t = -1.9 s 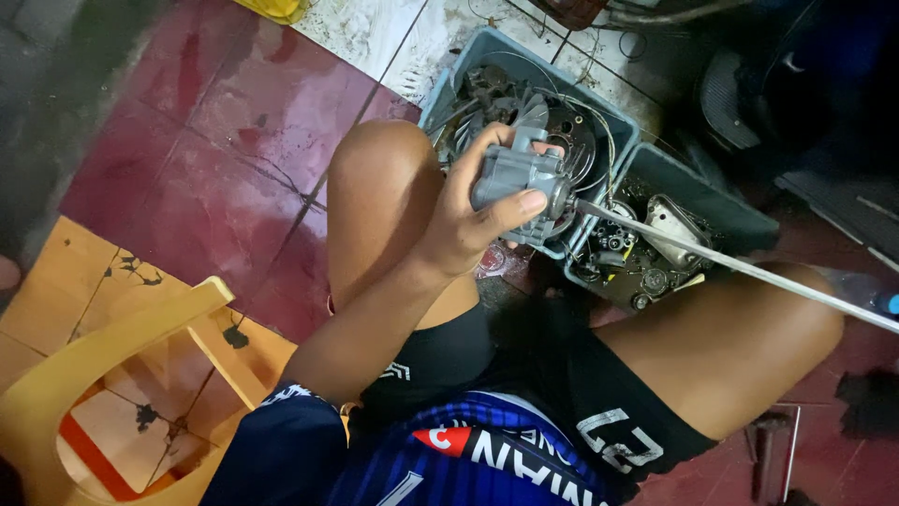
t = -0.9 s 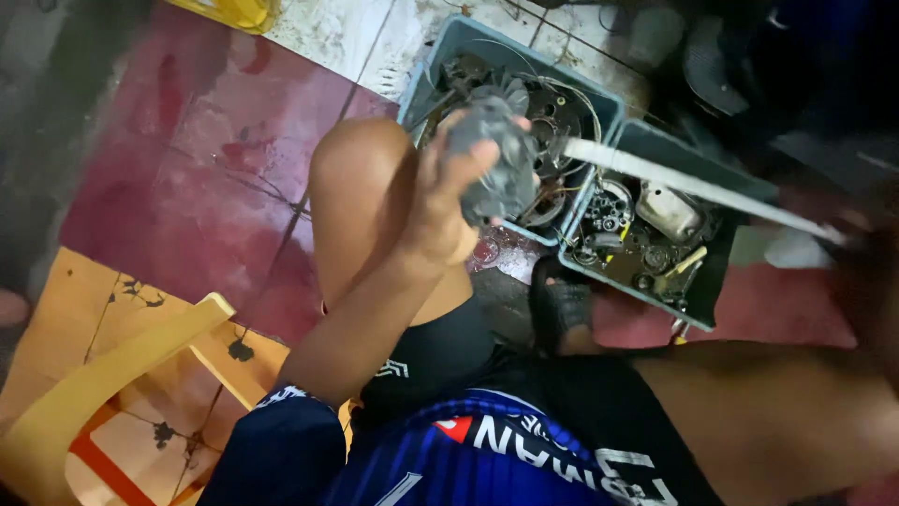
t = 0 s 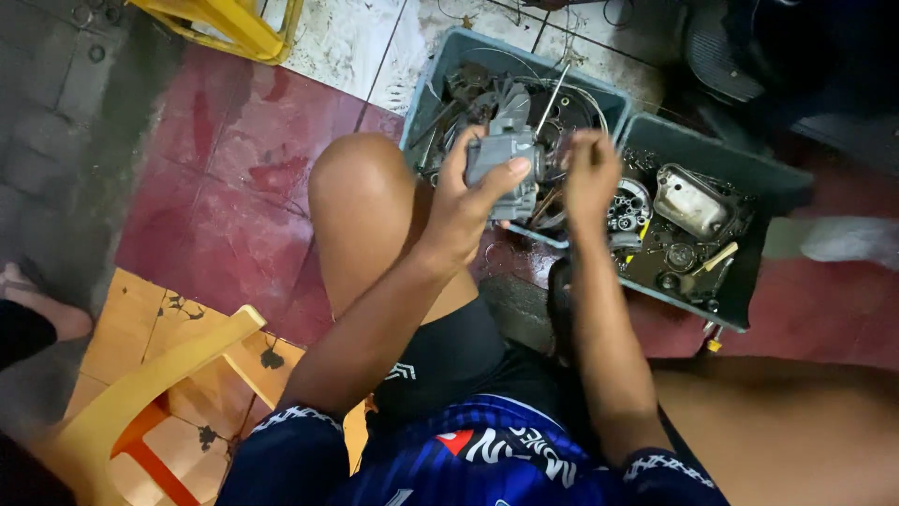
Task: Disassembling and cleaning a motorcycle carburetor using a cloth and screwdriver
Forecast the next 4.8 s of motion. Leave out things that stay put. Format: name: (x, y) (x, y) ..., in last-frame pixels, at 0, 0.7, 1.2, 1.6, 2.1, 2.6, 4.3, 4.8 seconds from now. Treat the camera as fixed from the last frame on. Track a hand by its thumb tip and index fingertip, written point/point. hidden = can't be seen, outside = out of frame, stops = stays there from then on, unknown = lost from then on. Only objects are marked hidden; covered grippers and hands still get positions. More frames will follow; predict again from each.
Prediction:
gray metal carburetor: (506, 174) (554, 202) (591, 202) (592, 198) (594, 201) (601, 200) (579, 198) (553, 212)
dark cleaning cloth: hidden (847, 122) (847, 122) (847, 122) (847, 122) (847, 122) (847, 122) (892, 51)
left hand: (525, 160)/(507, 135) (582, 184)/(562, 173) (626, 187)/(600, 175) (626, 185)/(598, 173) (639, 185)/(590, 166) (635, 188)/(606, 177) (603, 166)/(582, 173) (568, 187)/(559, 183)
right hand: (572, 142)/(565, 141) (610, 199)/(615, 193) (650, 197)/(645, 209) (649, 198)/(646, 203) (655, 193)/(640, 214) (659, 196)/(647, 203) unknown

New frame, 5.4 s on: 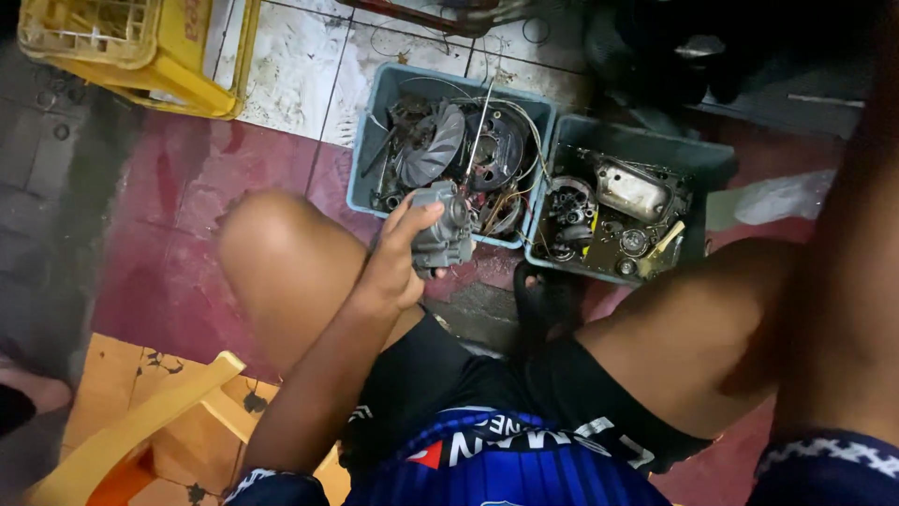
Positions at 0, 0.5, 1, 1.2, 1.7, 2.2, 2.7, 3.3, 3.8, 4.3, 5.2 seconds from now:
gray metal carburetor: (441, 226) (421, 234) (403, 199) (394, 168) (429, 165) (445, 158) (427, 173) (466, 173) (462, 167) (444, 149) (439, 139)
dark cleaning cloth: (653, 63) (562, 125) (427, 216) (427, 222) (467, 191) (487, 192) (586, 172) (541, 205) (496, 191) (487, 206) (475, 185)
left hand: (441, 205)/(448, 198) (401, 222)/(424, 194) (421, 210)/(413, 170) (406, 183)/(395, 146) (457, 180)/(434, 142) (467, 153)/(447, 140) (391, 164)/(425, 135) (444, 160)/(473, 138) (464, 151)/(451, 141) (462, 148)/(428, 137) (442, 136)/(436, 124)

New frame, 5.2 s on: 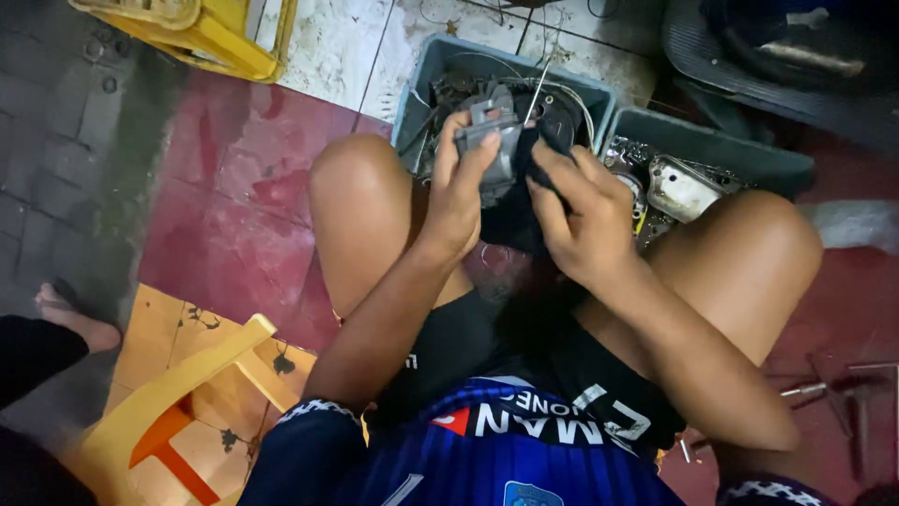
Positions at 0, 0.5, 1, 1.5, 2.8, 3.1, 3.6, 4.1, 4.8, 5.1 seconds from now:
gray metal carburetor: (490, 141) (484, 138) (494, 120) (509, 149) (511, 156) (501, 151) (500, 137) (470, 141) (484, 139) (479, 141)
dark cleaning cloth: (525, 197) (580, 189) (524, 180) (538, 220) (478, 221) (532, 252) (519, 238) (501, 271) (509, 277) (487, 219)
left hand: (494, 139)/(488, 122) (438, 127)/(491, 107) (471, 133)/(468, 115) (477, 150)/(477, 129) (399, 174)/(472, 128) (393, 164)/(464, 128) (398, 158)/(474, 128) (428, 136)/(464, 119) (451, 130)/(457, 116) (442, 140)/(479, 134)
right hand: (537, 178)/(529, 149) (629, 116)/(628, 149) (521, 194)/(519, 154) (572, 178)/(567, 141) (487, 267)/(455, 216) (535, 268)/(498, 222) (530, 256)/(491, 201) (540, 196)/(523, 138) (521, 242)/(504, 212) (508, 232)/(481, 192)

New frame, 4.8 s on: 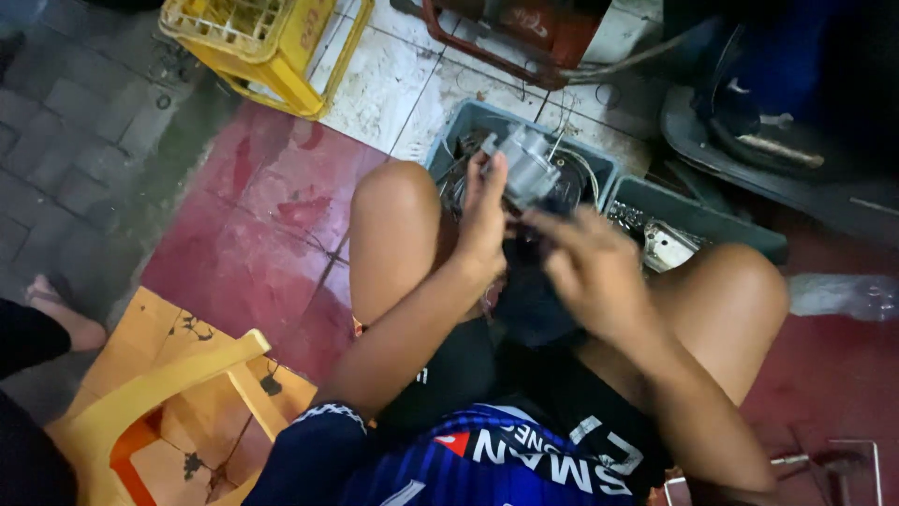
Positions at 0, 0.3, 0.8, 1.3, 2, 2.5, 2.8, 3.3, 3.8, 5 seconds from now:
gray metal carburetor: (521, 163) (514, 167) (475, 190) (485, 182) (480, 170) (478, 174) (444, 170) (459, 174) (473, 174) (488, 144)
dark cleaning cloth: (534, 281) (522, 224) (562, 263) (528, 210) (513, 206) (506, 213) (501, 250) (487, 243) (499, 202) (535, 217)
left hand: (498, 150)/(498, 145) (485, 161)/(513, 163) (449, 162)/(488, 129) (432, 159)/(488, 130) (433, 156)/(479, 139) (428, 146)/(471, 134) (407, 155)/(454, 128) (426, 150)/(451, 133) (432, 152)/(471, 136) (449, 142)/(461, 127)
right hand: (547, 250)/(534, 224) (538, 240)/(522, 198) (608, 252)/(594, 205) (537, 232)/(521, 189) (513, 236)/(500, 186) (516, 227)/(497, 181) (514, 239)/(491, 208) (465, 266)/(445, 226) (503, 237)/(482, 186) (570, 197)/(556, 168)

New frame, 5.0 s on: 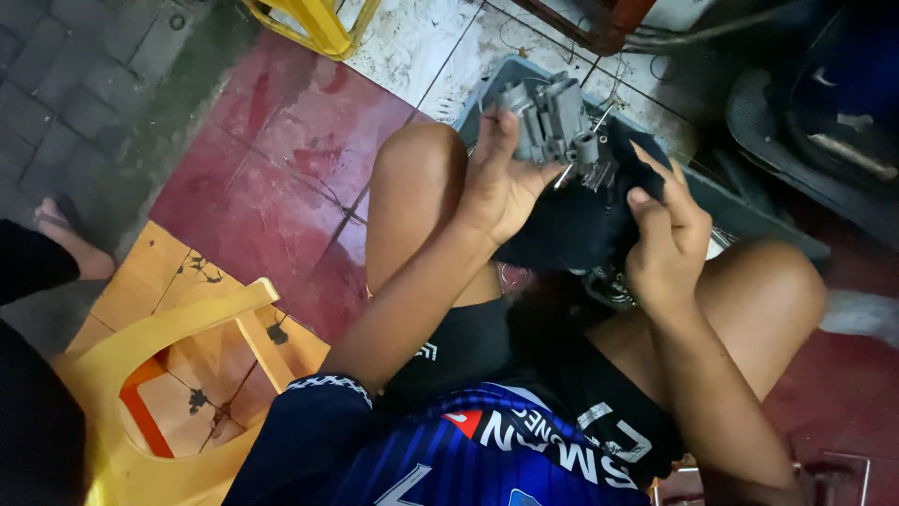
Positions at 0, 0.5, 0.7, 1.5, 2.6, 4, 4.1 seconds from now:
gray metal carburetor: (548, 121) (553, 161) (551, 163) (552, 156) (552, 141) (536, 201) (532, 217)
dark cleaning cloth: (590, 211) (589, 231) (599, 246) (558, 277) (588, 265) (578, 263) (580, 297)
left hand: (505, 113)/(518, 97) (573, 166)/(548, 148) (568, 163)/(538, 151) (504, 122)/(524, 126) (494, 105)/(536, 113) (501, 137)/(574, 160) (506, 137)/(573, 175)
right hand: (636, 195)/(624, 159) (601, 207)/(598, 155) (605, 220)/(588, 191) (567, 250)/(541, 216) (615, 215)/(594, 195) (580, 233)/(576, 216) (564, 267)/(558, 238)

